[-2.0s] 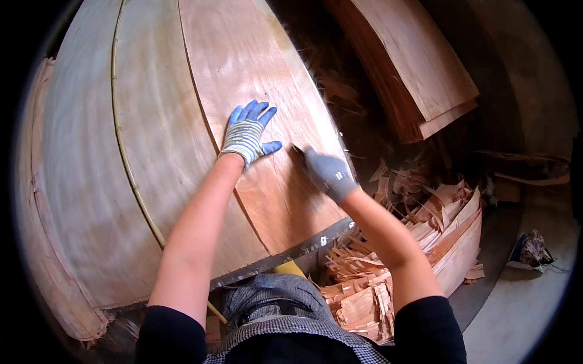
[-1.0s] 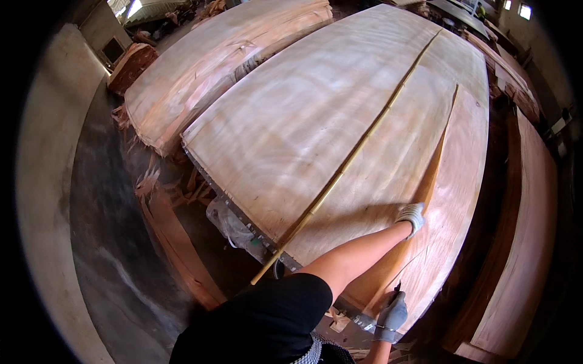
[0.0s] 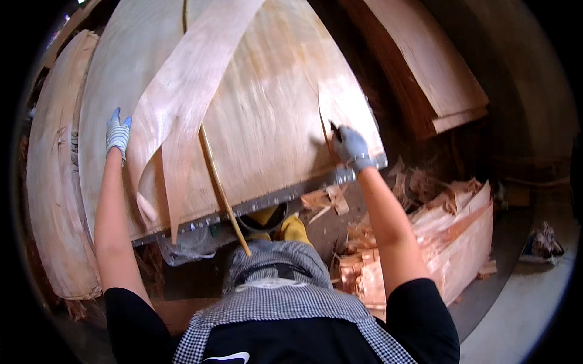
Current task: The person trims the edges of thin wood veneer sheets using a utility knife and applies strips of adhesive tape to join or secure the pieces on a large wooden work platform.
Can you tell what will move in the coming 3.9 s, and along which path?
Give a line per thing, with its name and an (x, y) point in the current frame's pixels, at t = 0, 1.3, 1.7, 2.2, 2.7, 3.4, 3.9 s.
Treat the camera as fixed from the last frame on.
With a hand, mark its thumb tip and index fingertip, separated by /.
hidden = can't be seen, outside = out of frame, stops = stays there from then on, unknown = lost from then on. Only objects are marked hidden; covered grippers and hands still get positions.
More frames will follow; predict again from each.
black utility knife: (335, 130) (384, 132) (318, 85) (327, 94) (378, 83) (334, 144) (381, 140)
white tape strip: hidden hidden (359, 96) (355, 96) (388, 87) (340, 154) (367, 146)
left hand: (125, 121)/(119, 111) (315, 103)/(307, 87) (314, 109)/(289, 95) (320, 112)/(315, 99) (318, 106)/(318, 99) (327, 178)/(322, 160) (352, 176)/(343, 159)
right hand: (337, 136)/(339, 135) (387, 137)/(384, 135) (317, 93)/(321, 97) (327, 99)/(329, 98) (379, 87)/(376, 84) (338, 153)/(339, 153) (380, 145)/(383, 140)

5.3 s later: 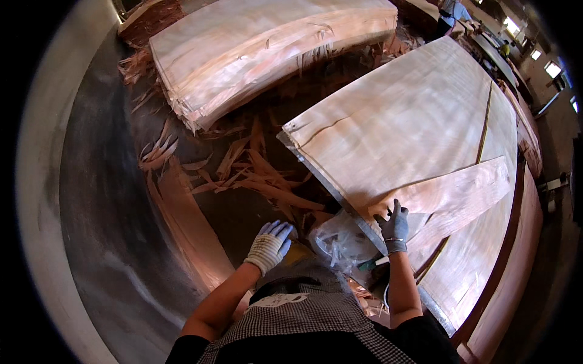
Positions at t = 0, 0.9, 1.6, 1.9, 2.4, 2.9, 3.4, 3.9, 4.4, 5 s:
black utility knife: (390, 213) (337, 244) (399, 262) hidden hidden hidden hidden hidden hidden (453, 238)
long bamboo stick: (481, 150) (481, 150) (481, 150) (481, 150) (442, 244) (452, 238) (463, 231) (469, 234) (461, 239) (480, 141)
left hand: (289, 243)/(289, 227) (290, 165)/(297, 153) (314, 169)/(325, 161) (355, 189)/(369, 178) (352, 192)/(365, 177) (361, 182)/(373, 168) (350, 182)/(363, 164) (362, 191)/(375, 174) (335, 208)/(348, 201) (284, 122)/(287, 123)
right hand: (378, 217)/(397, 202) (335, 241)/(341, 237) (398, 257)/(405, 260) (410, 291)/(415, 299) (405, 289)/(406, 291) (421, 283)/(422, 290) (426, 293)/(426, 300) (431, 301)/(433, 307) (440, 274)/(446, 273) (462, 212)/(462, 213)

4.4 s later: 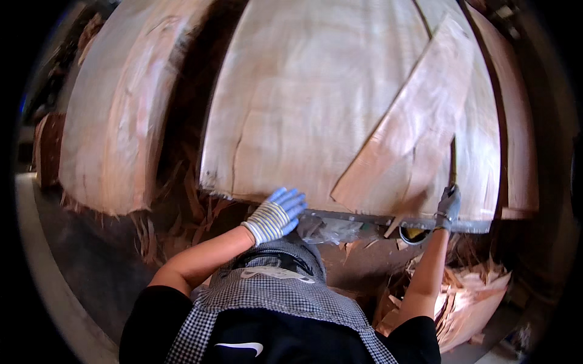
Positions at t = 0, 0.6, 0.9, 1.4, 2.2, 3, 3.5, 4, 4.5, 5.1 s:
black utility knife: hidden (443, 147) (415, 169) (242, 214) (294, 211) (227, 242) (284, 238) (311, 233) (200, 220) (225, 209)
long pinkish veneer sheet with a knot: (419, 114) (404, 107) (379, 106) (295, 108) (184, 68) (280, 50) (322, 70) (303, 67) (275, 97) (260, 101)
long bamboo stick: (453, 146) outside stops
left hand: (294, 219)/(302, 202) (186, 176)/(191, 168) (211, 146)/(216, 137) (278, 90)/(296, 109) (103, 66)/(119, 53) outside outside outside outside (250, 101)/(273, 93)
right hand: (447, 189)/(454, 184) (439, 112)/(439, 112) (429, 123)/(426, 130) (257, 188)/(254, 192) (301, 188)/(302, 181) (261, 231)/(265, 233) (324, 227)/(325, 230) (355, 241)/(349, 232) (230, 213)/(233, 215) (226, 199)/(229, 206)

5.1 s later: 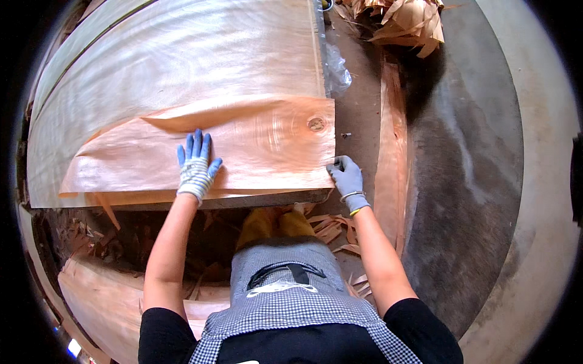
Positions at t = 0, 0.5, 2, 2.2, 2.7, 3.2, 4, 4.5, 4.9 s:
black utility knife: (339, 166) (331, 168) (252, 186) (226, 197) (372, 153) (277, 181) (280, 181) (282, 142) (290, 145)
long pinkish veneer sheet with a knot: (214, 150) (213, 156) (186, 162) (186, 162) (186, 162) (186, 162) (161, 84) (195, 101) (195, 101)
left hand: (216, 161)/(205, 134) (209, 173)/(197, 150) (246, 191)/(218, 171) (237, 192)/(214, 170) (245, 195)/(217, 172) (186, 187)/(167, 183) (191, 146)/(189, 126) (262, 188)/(252, 160) (260, 184)/(243, 156)
right hand: (328, 166)/(334, 163) (320, 171)/(330, 166) (265, 185)/(268, 179) (240, 200)/(241, 188) (382, 154)/(380, 154) (293, 180)/(291, 177) (297, 182)/(294, 175) (292, 158)/(296, 142) (362, 154)/(364, 141)

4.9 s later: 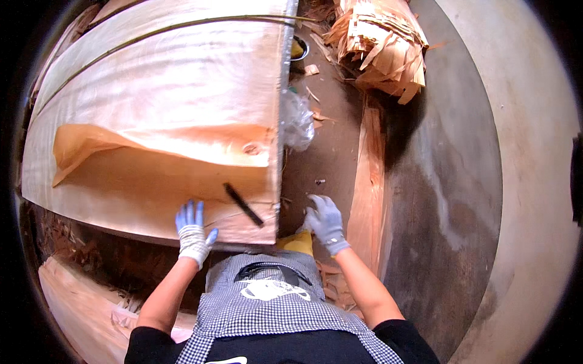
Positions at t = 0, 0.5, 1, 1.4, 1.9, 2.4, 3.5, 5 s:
left hand: (215, 229)/(201, 204) (317, 152)/(315, 145) (309, 122)/(304, 117) (346, 107)/(343, 105) (323, 85)/(310, 75) (304, 70)/(292, 60) (251, 164)/(246, 166) (251, 200)/(245, 204)
right hand: (311, 210)/(315, 197) (390, 202)/(389, 198) (379, 168)/(376, 163) (356, 100)/(349, 94) (327, 68)/(326, 69) (301, 52)/(303, 53) (246, 60)/(239, 63) (225, 134)/(219, 136)

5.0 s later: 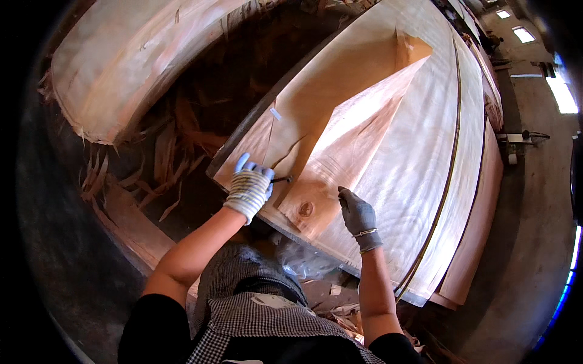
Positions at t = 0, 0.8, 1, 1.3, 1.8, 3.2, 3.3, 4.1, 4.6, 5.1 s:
black utility knife: (276, 179) (365, 246) (346, 243) (337, 240) (294, 198) (319, 148) (318, 150) (305, 228) (308, 227) (334, 240)
pale veneer offcut: hidden hidden hidden hidden hidden hidden hidden hidden (240, 152) (204, 157)
white tape strip: hidden (368, 263) (357, 247) (339, 220) (277, 203) (264, 204) stops
left hand: (267, 184)/(267, 177) (350, 248)/(350, 237) (336, 249)/(334, 242) (297, 237)/(299, 228) (240, 198)/(239, 182) (297, 158)/(300, 144) (294, 153)/(296, 141) (233, 166)/(225, 160) (245, 163)/(245, 153) (198, 178)/(195, 168)
right hand: (340, 198)/(340, 191) (379, 259)/(379, 252) (347, 247)/(336, 239) (336, 223)/(332, 217) (285, 208)/(282, 202) (310, 152)/(322, 159) (314, 157)/(325, 166) (298, 231)/(301, 232) (303, 226)/(303, 229) (328, 239)/(325, 241)

